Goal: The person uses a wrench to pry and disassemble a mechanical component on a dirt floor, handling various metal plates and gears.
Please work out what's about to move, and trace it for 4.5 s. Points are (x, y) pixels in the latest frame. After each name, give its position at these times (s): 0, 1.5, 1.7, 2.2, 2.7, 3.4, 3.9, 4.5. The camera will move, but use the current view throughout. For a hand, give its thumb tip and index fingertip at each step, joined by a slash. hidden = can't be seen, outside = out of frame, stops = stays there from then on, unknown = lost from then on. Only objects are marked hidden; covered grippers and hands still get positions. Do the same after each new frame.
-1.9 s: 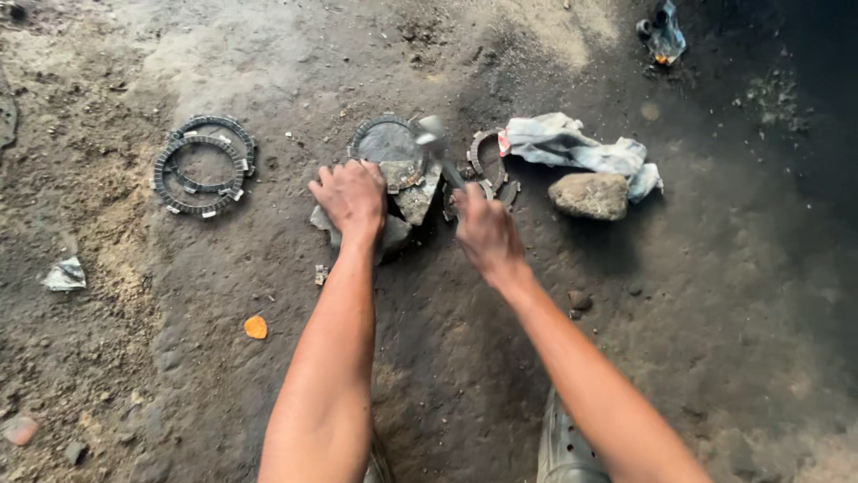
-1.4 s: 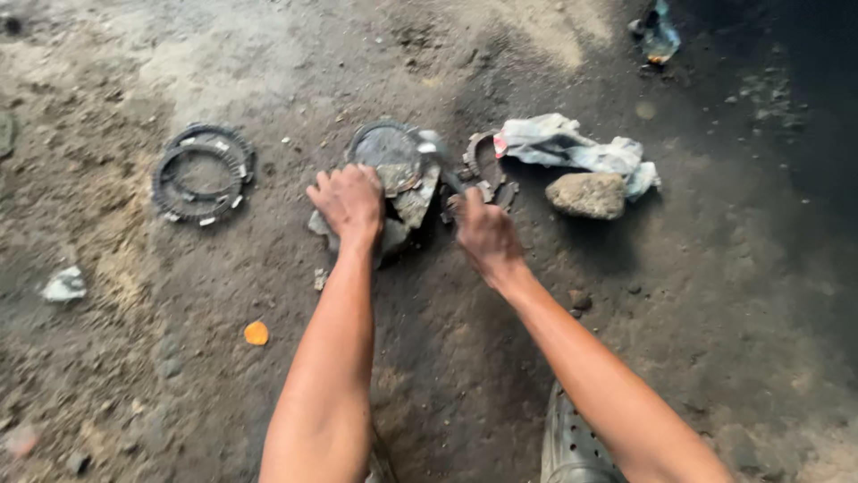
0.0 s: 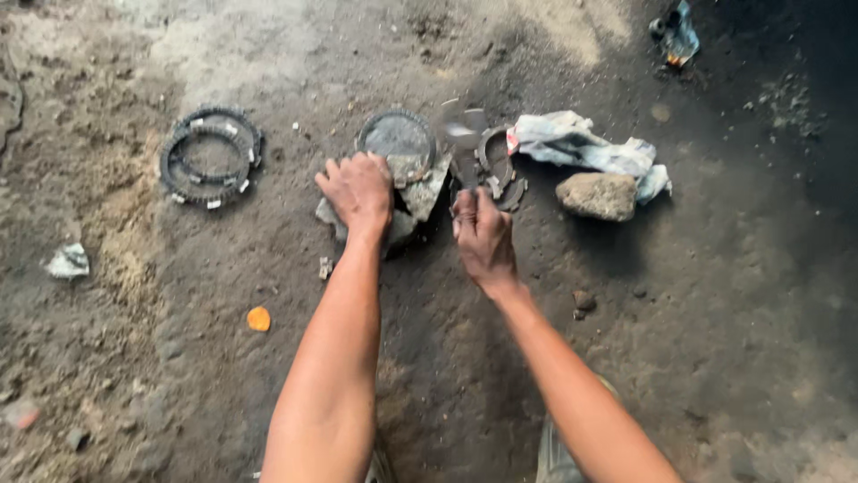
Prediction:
silver open-ended wrench: (468, 185) (456, 188) (451, 187) (442, 192) (449, 196) stops
right hand: (454, 203)/(457, 219) (452, 202)/(452, 213) (448, 209)/(451, 224) (443, 197)/(447, 212) (452, 204)/(457, 207) (448, 221)/(461, 222) stops

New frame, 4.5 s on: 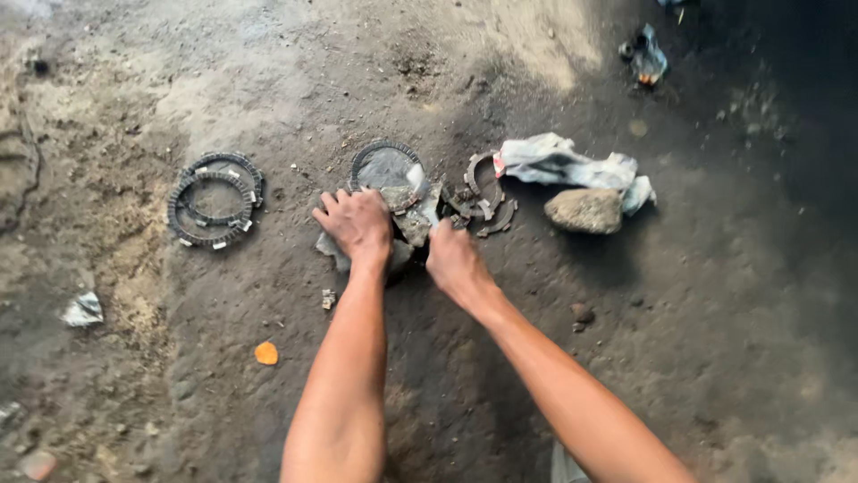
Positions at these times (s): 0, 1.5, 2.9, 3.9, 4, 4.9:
silver open-ended wrench: (434, 223) (453, 225) (432, 241) (430, 240) (439, 239) (442, 234)
right hand: (434, 244)/(440, 243) (443, 263)/(449, 231) (443, 252)/(444, 255) (427, 264)/(437, 266) (432, 261)/(437, 257) (438, 259)/(440, 266)

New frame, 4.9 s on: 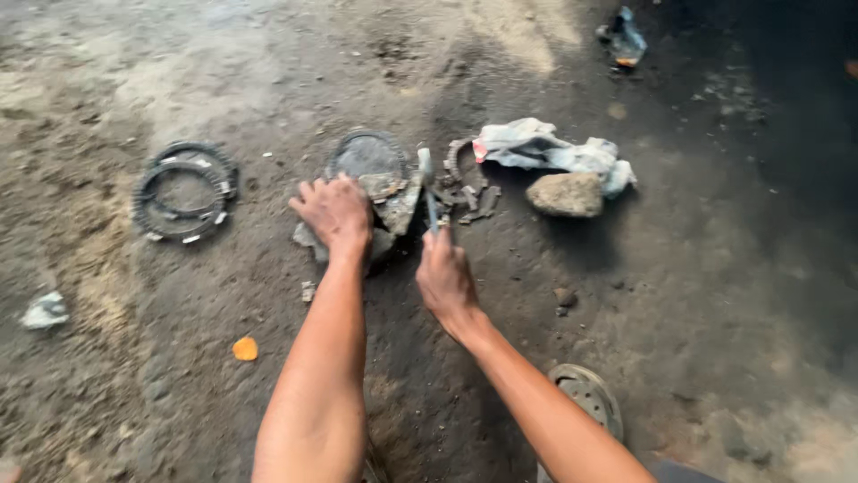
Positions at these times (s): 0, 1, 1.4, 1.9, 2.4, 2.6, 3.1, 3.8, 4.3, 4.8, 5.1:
silver open-ended wrench: (433, 221) (424, 242) (420, 242) (420, 238) (425, 239) (423, 237) (446, 267) (420, 236) (427, 231) (431, 213) (419, 205)
right hand: (430, 246)/(431, 253) (421, 249)/(425, 235) (420, 253)/(425, 243) (426, 254)/(429, 259) (417, 253)/(423, 264) (418, 247)/(425, 257) (447, 262)/(439, 245) (413, 242)/(419, 232) (429, 229)/(432, 241) (432, 227)/(429, 252) (425, 220)/(426, 241)

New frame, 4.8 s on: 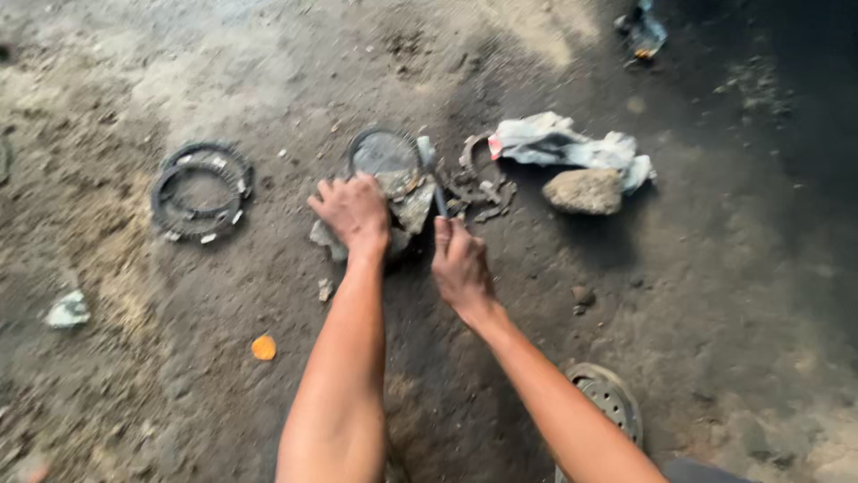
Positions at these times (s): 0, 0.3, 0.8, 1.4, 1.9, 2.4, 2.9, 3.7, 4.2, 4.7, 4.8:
silver open-ended wrench: (442, 211) (430, 203) (439, 210) (440, 216) (468, 199) (442, 205) (431, 214) (439, 218) (443, 199) (443, 201) (440, 218)
right hand: (444, 225)/(441, 251) (436, 219)/(437, 240) (439, 216)/(442, 249) (434, 225)/(443, 250) (467, 210)/(453, 228) (448, 222)/(451, 241) (435, 217)/(444, 228) (447, 237)/(453, 203) (441, 206)/(446, 215) (445, 219)/(450, 238) (435, 219)/(450, 228)

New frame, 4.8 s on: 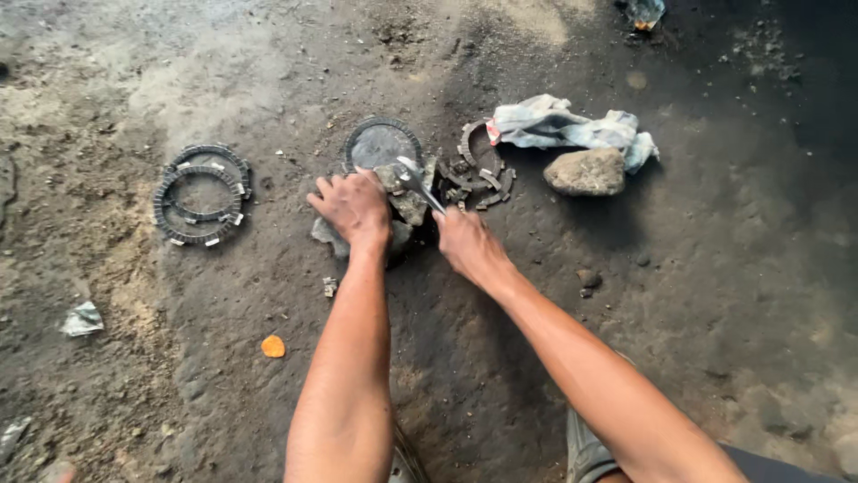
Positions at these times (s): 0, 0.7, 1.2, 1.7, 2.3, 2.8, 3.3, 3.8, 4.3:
silver open-ended wrench: (437, 207) (453, 191) (473, 249) (461, 212) (456, 237) (444, 213) (442, 218) (429, 221) (424, 211)
left hand: (359, 167)/(353, 186) (359, 165)/(353, 183) (365, 164)/(349, 176) (364, 164)/(346, 172) (389, 182)/(353, 186) (352, 160)/(346, 179) (350, 148)/(348, 173) (337, 147)/(332, 169) (336, 148)/(332, 169)
right hand: (432, 208)/(448, 217) (453, 212)/(460, 224) (467, 245)/(459, 246) (462, 222)/(459, 208) (455, 230)/(446, 232) (449, 242)/(446, 215) (446, 233)/(443, 236) (430, 232)/(440, 239) (429, 220)/(437, 230)

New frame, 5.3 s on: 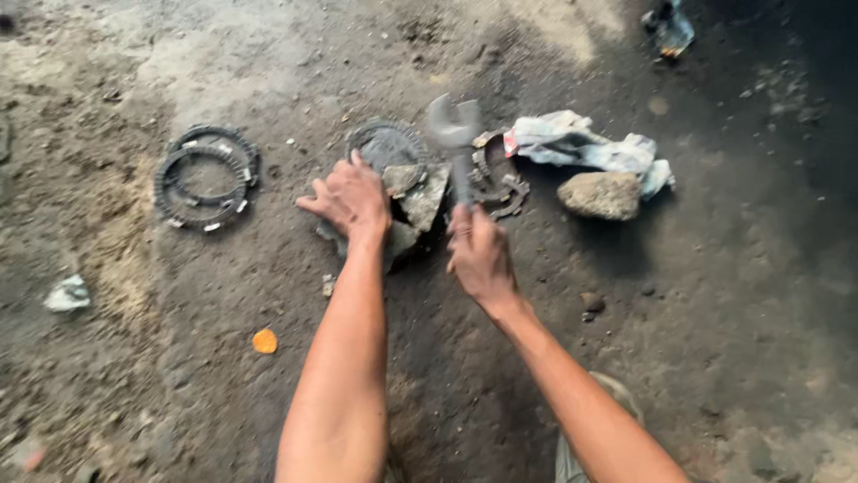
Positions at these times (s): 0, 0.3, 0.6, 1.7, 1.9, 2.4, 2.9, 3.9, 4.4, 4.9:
silver open-ended wrench: (464, 196) (467, 197) (458, 192) (464, 197) (448, 224) (462, 209) (461, 199) (430, 219) (441, 222) (449, 223)
right hand: (452, 225)/(450, 246) (452, 223)/(447, 247) (444, 225)/(438, 242) (455, 220)/(454, 234) (454, 228)/(461, 236) (469, 210)/(470, 224) (454, 218)/(455, 241) (432, 234)/(442, 248) (436, 228)/(446, 238) (459, 220)/(451, 220)

